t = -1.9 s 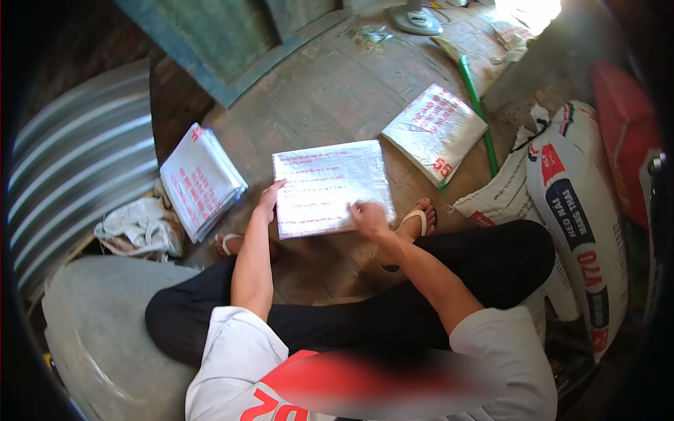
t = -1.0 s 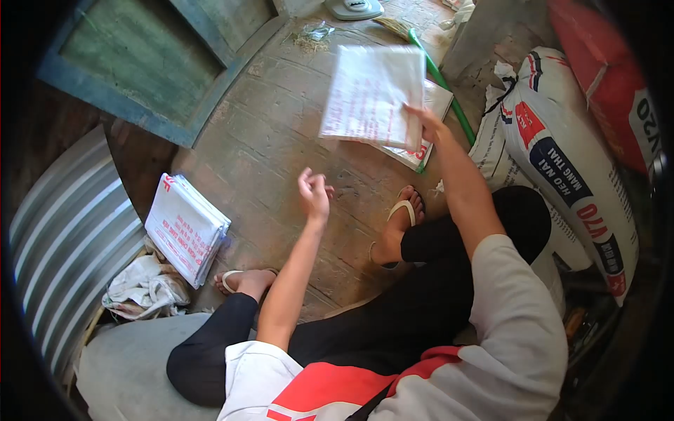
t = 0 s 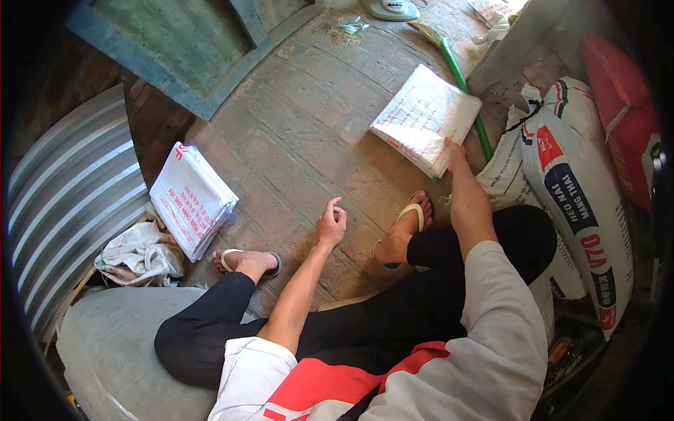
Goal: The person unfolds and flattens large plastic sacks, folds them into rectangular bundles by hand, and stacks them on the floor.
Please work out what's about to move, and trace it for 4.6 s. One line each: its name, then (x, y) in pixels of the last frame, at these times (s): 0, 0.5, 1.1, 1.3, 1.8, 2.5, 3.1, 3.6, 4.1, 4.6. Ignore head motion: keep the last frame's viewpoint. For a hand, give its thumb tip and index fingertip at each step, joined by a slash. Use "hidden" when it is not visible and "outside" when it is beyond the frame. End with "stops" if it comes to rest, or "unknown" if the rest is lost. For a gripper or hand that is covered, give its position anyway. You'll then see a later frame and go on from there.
white 552SF plastic sack with red print: (191, 200) (191, 200) (191, 200) (191, 200) (185, 194) (250, 87) (309, 104) (309, 88) (328, 131) (323, 138)
left hand: (342, 211)/(339, 198) (345, 213)/(342, 202) (260, 176)/(250, 172) (219, 192)/(206, 191) (198, 185)/(194, 186) (170, 138)/(182, 113) (328, 165)/(298, 142) (251, 157)/(254, 153) (262, 224)/(249, 246) (337, 199)/(332, 188)
right hand: (447, 135)/(448, 136) (453, 143)/(457, 151) (420, 114)/(441, 113) (386, 115)/(399, 101) (327, 144)/(326, 149) (360, 73)/(350, 73) (329, 88)/(305, 86) (368, 54)/(340, 30) (414, 44)/(405, 36) (367, 37)/(355, 42)

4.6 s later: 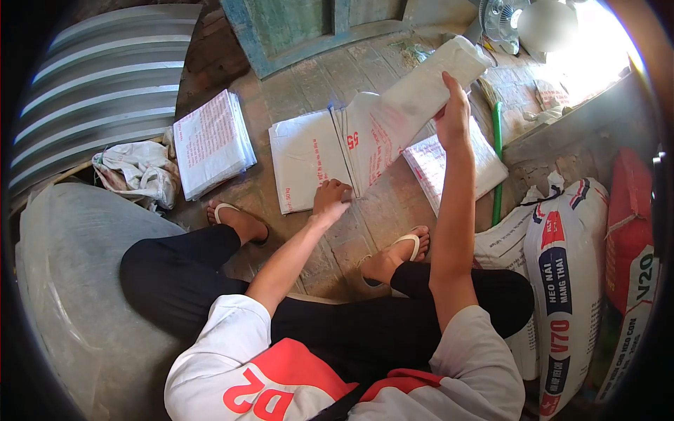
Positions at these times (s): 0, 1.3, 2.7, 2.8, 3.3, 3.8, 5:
white 552SF plastic sack with red print: (363, 142) (327, 108) (359, 126) (360, 109) (337, 86) (267, 75) (288, 88)
left hand: (351, 201)/(350, 190) (330, 96)/(321, 81) (367, 60)/(367, 40) (375, 31)/(374, 22) outside outside (153, 56)/(160, 55)
right hand: (448, 73)/(435, 72) (344, 91)/(340, 72) (374, 80)/(384, 51) (378, 60)/(398, 32) (436, 167)/(447, 131) (403, 141)/(408, 135) (433, 97)/(442, 89)

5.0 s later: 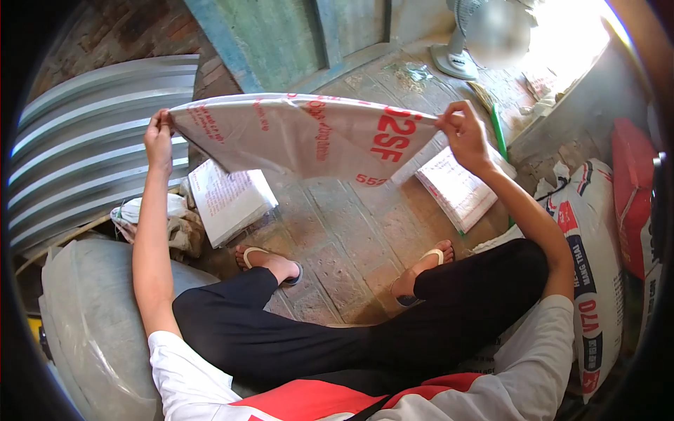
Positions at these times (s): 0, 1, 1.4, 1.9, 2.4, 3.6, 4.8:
white 552SF plastic sack with red print: (305, 135) (341, 60) (463, 100) (504, 126) (423, 177) (365, 229) (399, 134)
left hand: (163, 112)/(169, 110) (153, 74)/(157, 76) (309, 103)/(335, 110) (373, 150)/(376, 145) (308, 198)/(307, 193) (320, 230)/(316, 220) (381, 97)/(367, 92)
right hand: (438, 122)/(446, 113) (489, 44)/(487, 33) (567, 40)/(557, 31) (598, 96)/(595, 81) (552, 208)/(555, 198) (491, 281)/(495, 275) (401, 110)/(406, 108)

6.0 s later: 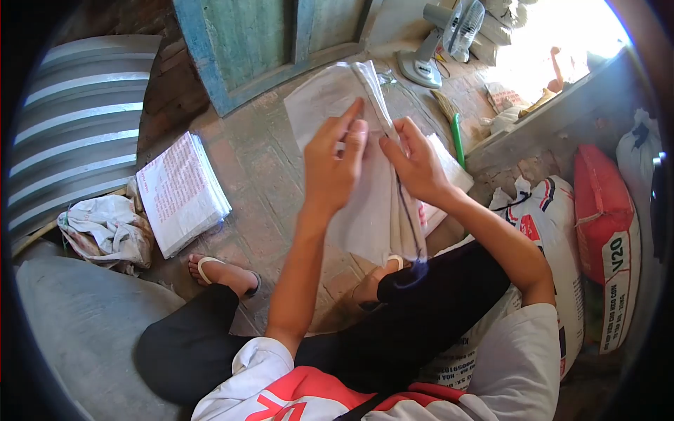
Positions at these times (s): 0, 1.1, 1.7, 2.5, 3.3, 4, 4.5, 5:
white 552SF plastic sack with red print: (366, 168) (391, 161) (429, 180) (439, 187) (361, 130) (333, 207) (326, 206) (326, 205)
left hand: (361, 126)/(358, 108) (342, 175)/(308, 144) (375, 190)/(357, 181) (370, 205)/(365, 192) (289, 118)/(294, 109) (305, 228)/(303, 222) (313, 189)/(300, 168) (311, 187)/(300, 165)
right hand: (383, 142)/(385, 133) (438, 147)/(436, 126) (482, 139)/(469, 126) (494, 137)/(487, 132) (418, 103)/(421, 92) (359, 238)/(352, 228) unknown

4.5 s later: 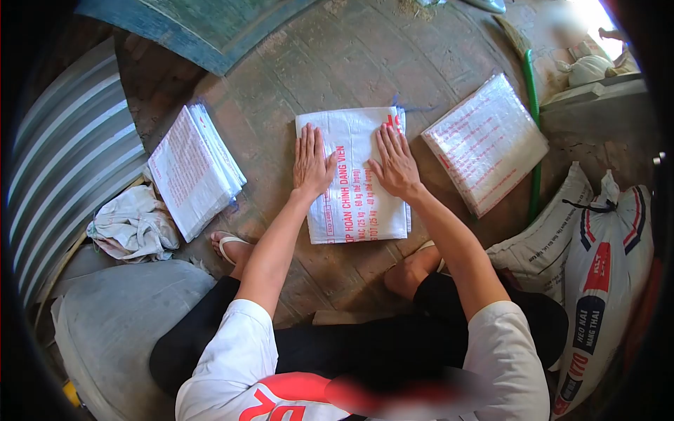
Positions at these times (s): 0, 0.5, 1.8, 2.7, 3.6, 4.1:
white 552SF plastic sack with red print: (353, 175) (342, 173) (339, 231) (414, 377) (546, 203) (528, 196)
left hand: (336, 154)/(316, 128) (333, 152)/(315, 124) (330, 202)/(311, 180) (292, 142)/(297, 125) (378, 179)/(396, 158) (370, 173)/(384, 155)

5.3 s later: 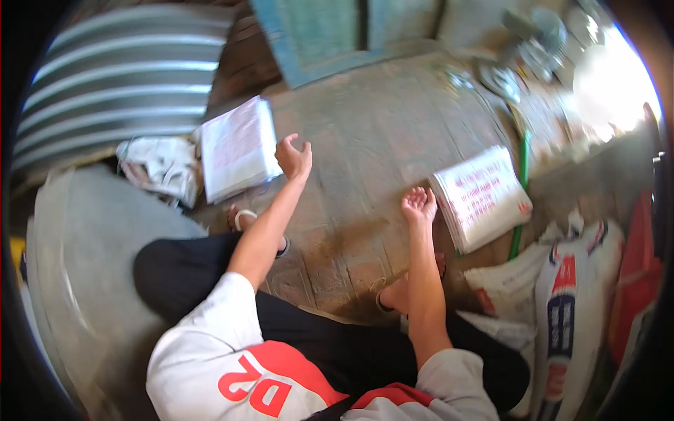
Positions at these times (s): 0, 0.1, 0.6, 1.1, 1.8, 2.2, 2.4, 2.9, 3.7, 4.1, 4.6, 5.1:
white plastic sack with red print: (238, 148) (238, 148) (243, 143) (360, 127) (323, 164) (357, 160) (369, 162) (390, 176) (376, 179) (382, 151) (387, 159) (382, 153)
left hand: (305, 143)/(293, 137) (280, 152)/(262, 145) (257, 141)/(253, 141) (238, 95)/(258, 85) (381, 152)/(371, 136) (263, 118)/(268, 117) (197, 138)/(203, 137) (237, 177)/(245, 182) (231, 104)/(231, 106) (364, 127)/(365, 114) (370, 126)/(376, 123) (349, 119)/(355, 115)
right hand: (430, 188)/(425, 191) (420, 186)/(416, 190) (371, 191)/(361, 194) (479, 174)/(449, 146) (391, 166)/(393, 151) (470, 164)/(472, 159) (547, 167)/(543, 157) (542, 198)/(535, 198) (520, 113)/(522, 107) (407, 124)/(425, 100) (389, 134)/(393, 118) (373, 141)/(378, 127)

